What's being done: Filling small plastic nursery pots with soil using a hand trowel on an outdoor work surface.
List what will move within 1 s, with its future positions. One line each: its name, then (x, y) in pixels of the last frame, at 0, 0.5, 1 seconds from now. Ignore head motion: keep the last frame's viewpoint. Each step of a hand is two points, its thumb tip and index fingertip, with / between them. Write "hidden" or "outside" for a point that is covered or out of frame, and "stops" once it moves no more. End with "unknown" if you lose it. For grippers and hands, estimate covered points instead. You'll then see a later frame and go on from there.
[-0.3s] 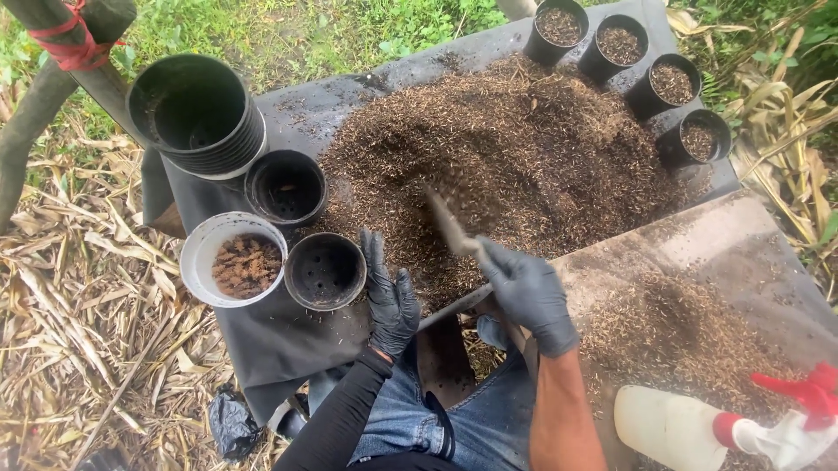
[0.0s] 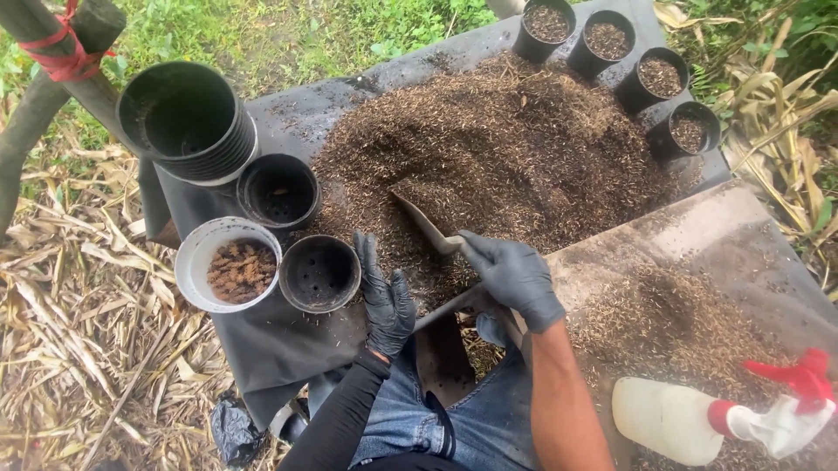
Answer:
metal hand trowel: (433, 232) (500, 189) (533, 166)
right hand: (463, 257)/(459, 238) (526, 231)/(535, 195) (541, 215)/(543, 197)

